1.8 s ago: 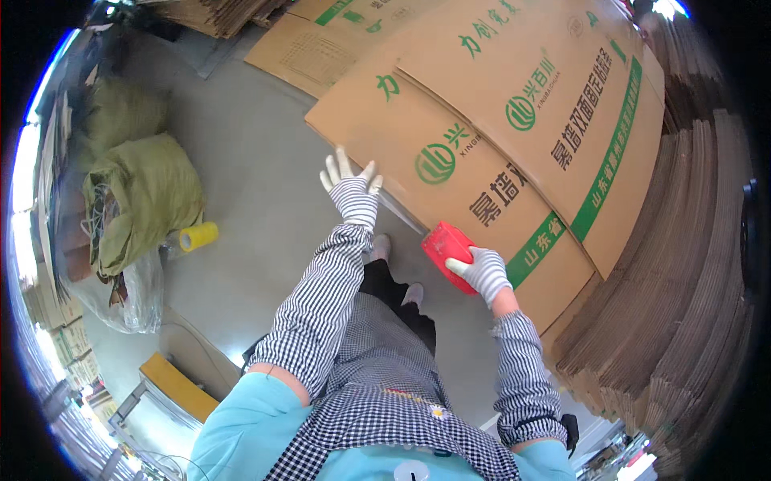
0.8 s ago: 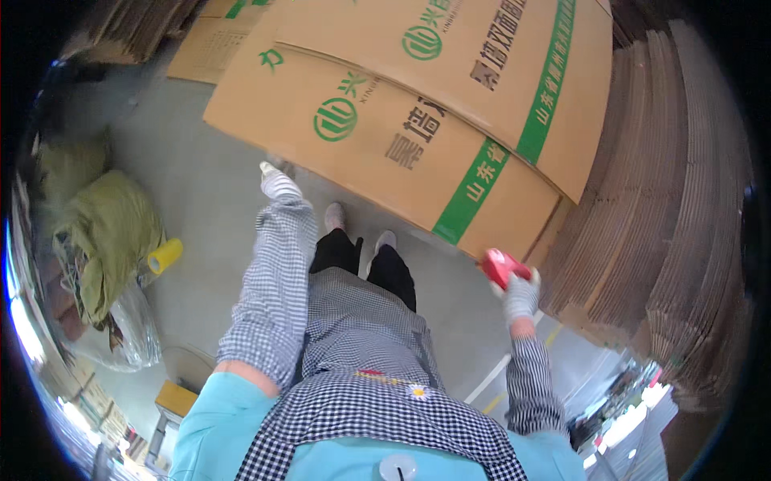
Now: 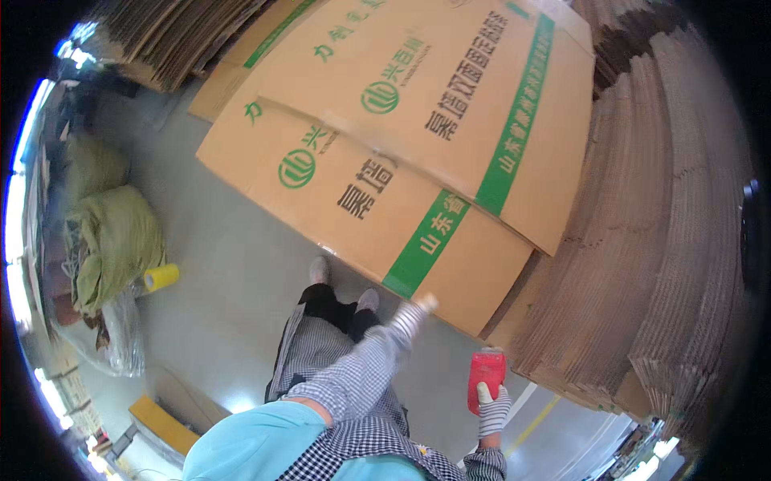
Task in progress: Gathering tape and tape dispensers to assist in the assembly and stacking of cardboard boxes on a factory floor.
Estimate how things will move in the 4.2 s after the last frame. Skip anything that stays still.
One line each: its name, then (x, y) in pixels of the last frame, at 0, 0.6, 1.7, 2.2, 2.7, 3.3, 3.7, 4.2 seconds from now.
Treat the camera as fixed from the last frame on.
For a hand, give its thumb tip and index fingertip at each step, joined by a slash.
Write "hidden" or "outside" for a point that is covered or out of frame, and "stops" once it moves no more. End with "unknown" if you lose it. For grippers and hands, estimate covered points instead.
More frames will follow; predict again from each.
red tape dispenser: (487, 376) (474, 389) (476, 402) (452, 407) (467, 403) (411, 412) (409, 403) (384, 374)
flattened printed cardboard box: (452, 84) (467, 67) (487, 57) (423, 94) (315, 231) (283, 275) (288, 288) (310, 239)
left hand: (415, 293)/(410, 287) (405, 135)/(409, 138) (398, 130)/(396, 139) (305, 257)/(308, 233) (258, 372)/(268, 365) (254, 385)/(266, 372) (247, 383)/(263, 374) (253, 358)/(254, 344)
right hand: (476, 378)/(488, 375) (470, 395)/(475, 391) (471, 414)/(472, 404) (460, 406)/(456, 400) (457, 406)/(466, 407) (394, 426)/(424, 418) (389, 418)/(416, 408) (368, 386)/(389, 375)

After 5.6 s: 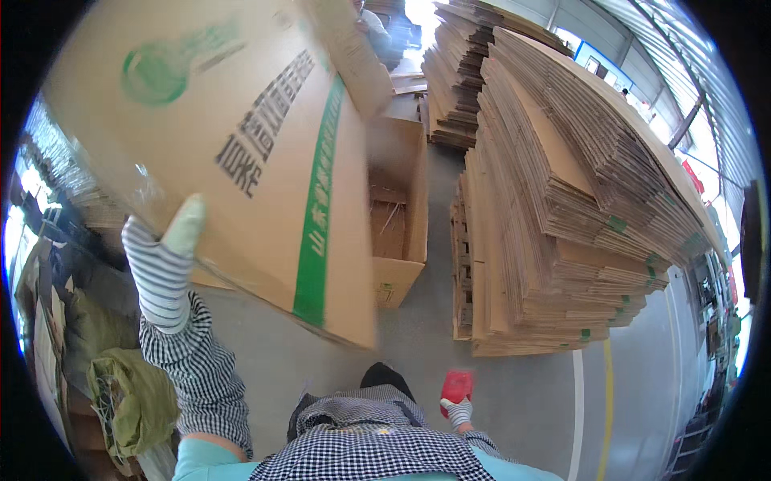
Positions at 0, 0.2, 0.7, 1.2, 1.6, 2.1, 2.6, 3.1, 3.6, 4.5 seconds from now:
red tape dispenser: (457, 388) (445, 397) (479, 409) (459, 319) (412, 244) (372, 194) (385, 199) (448, 194) (395, 226) (377, 223)
flattened printed cardboard box: (259, 150) (461, 126) (369, 202) stops
flattened printed cardboard box: hidden (327, 106) (408, 307) (397, 310) stops
left hand: (191, 205)/(184, 194) (282, 254)/(269, 211) (366, 301)/(372, 283) (417, 315)/(416, 294) (365, 214)/(406, 224) (309, 188)/(306, 190) (325, 200)/(329, 203) (294, 195)/(299, 197) (373, 210)/(390, 215) (318, 208)/(324, 212)
right hand: (439, 401)/(454, 393) (429, 408)/(444, 400) (458, 416)/(473, 412) (452, 327)/(455, 326) (415, 255)/(412, 244) (368, 190)/(379, 197) (383, 195)/(392, 202) (439, 207)/(445, 200) (400, 225)/(402, 226) (374, 219)/(387, 222)

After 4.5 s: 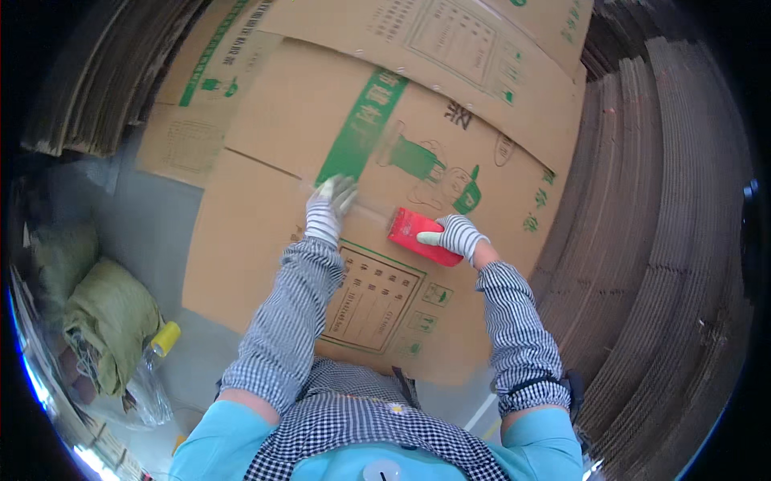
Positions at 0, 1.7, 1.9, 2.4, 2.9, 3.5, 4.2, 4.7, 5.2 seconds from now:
red tape dispenser: (422, 236) (432, 417) (442, 409) (440, 405) (462, 358) (564, 401) (534, 395) (580, 406) (547, 448)
flattened printed cardboard box: (464, 42) (502, 276) (435, 226) (442, 255) (341, 185) (554, 328) stops
flattened printed cardboard box: (379, 180) (238, 343) (221, 332) (185, 302) (155, 274) hidden hidden hidden hidden
left hand: (327, 178)/(337, 175) (348, 334)/(354, 315) (334, 322)/(337, 322) (362, 332)/(363, 321) (256, 262)/(257, 255) (404, 352)/(399, 349) (339, 366)/(336, 364) (453, 364)/(450, 355) (547, 383)/(547, 375)
right hand: (420, 239)/(437, 231) (432, 423)/(440, 424) (441, 418)/(444, 418) (439, 412)/(445, 411) (455, 361)/(461, 358) (569, 401)/(570, 397) (534, 403)/(539, 394) (579, 415)/(576, 405) (545, 452)/(540, 448)

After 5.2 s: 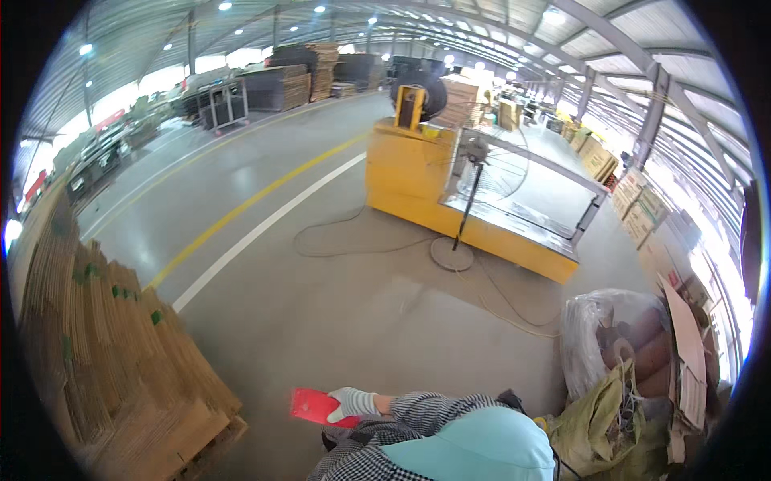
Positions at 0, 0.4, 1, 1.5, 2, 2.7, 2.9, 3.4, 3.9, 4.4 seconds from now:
red tape dispenser: (319, 408) (353, 408) (332, 420) (327, 419) (247, 421) (229, 355) (224, 349) (214, 357) (215, 403) (238, 413)
left hand: (296, 465)/(293, 467) (312, 469)/(309, 470) outside outside outside (67, 396)/(66, 386) unknown
right hand: (331, 421)/(328, 403) (359, 422)/(357, 404) (345, 431)/(335, 418) (332, 421)/(324, 425) (250, 421)/(246, 422) (225, 349)/(223, 357) (221, 344)/(220, 351) (212, 351)/(208, 356) (211, 402)/(210, 405) (237, 418)/(234, 415)

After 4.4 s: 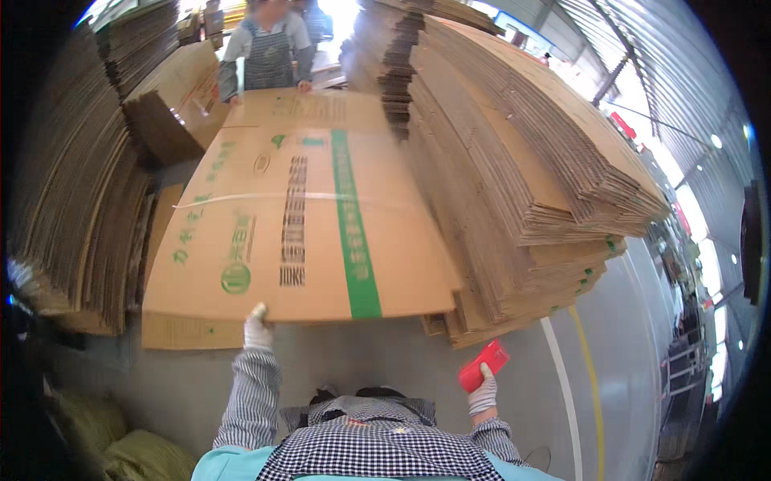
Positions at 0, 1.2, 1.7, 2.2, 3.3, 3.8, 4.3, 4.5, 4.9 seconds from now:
red tape dispenser: (484, 366) (680, 283) (554, 392) (452, 396) (367, 388) (441, 367) (485, 372) (493, 380) (502, 375)
flattened cardboard box with white string: (295, 204) (331, 254) stops
left hand: (264, 307)/(266, 300) (644, 279)/(654, 256) (431, 374)/(434, 375) (387, 384)/(431, 379) (275, 386)/(277, 390) (271, 383)/(269, 385) (343, 369)/(316, 364) (262, 375)/(248, 391) (435, 357)/(429, 357)
right hand: (484, 363)/(483, 358) (665, 275)/(667, 271) (546, 392)/(544, 393) (468, 413)/(449, 395) (367, 395)/(380, 381) (439, 373)/(451, 361) (486, 386)/(501, 371) (491, 392)/(503, 375) (502, 386)/(511, 372)

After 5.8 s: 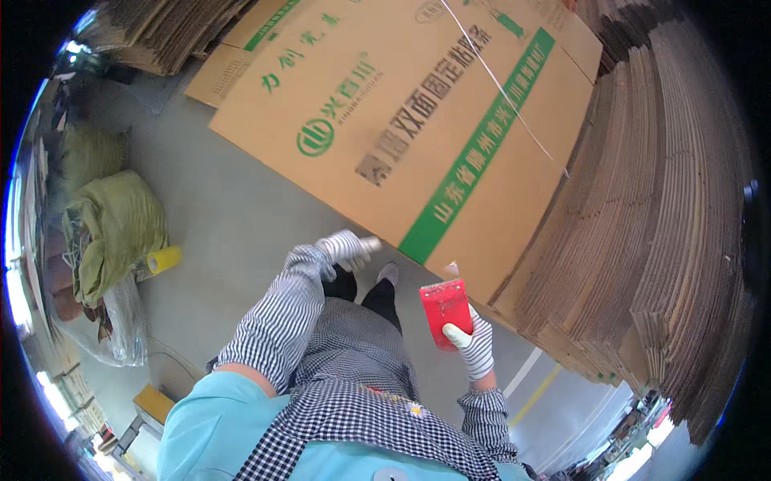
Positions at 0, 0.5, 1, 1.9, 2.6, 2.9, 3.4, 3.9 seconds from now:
red tape dispenser: (447, 313) (351, 271) (361, 272) (489, 263) (466, 252) (480, 307) (493, 333) (480, 325)
left hand: (382, 227)/(374, 249) (318, 214)/(325, 220) (278, 188)/(277, 197) (302, 182)/(277, 178) (460, 316)/(459, 313) (397, 296)/(395, 288) (346, 267)/(346, 264) (325, 248)/(333, 253)
right hand: (449, 324)/(451, 310) (351, 290)/(372, 272) (362, 285)/(388, 277) (484, 288)/(506, 279) (456, 272)/(480, 251) (465, 324)/(474, 308) (482, 339)/(485, 329) (473, 332)/(477, 319)

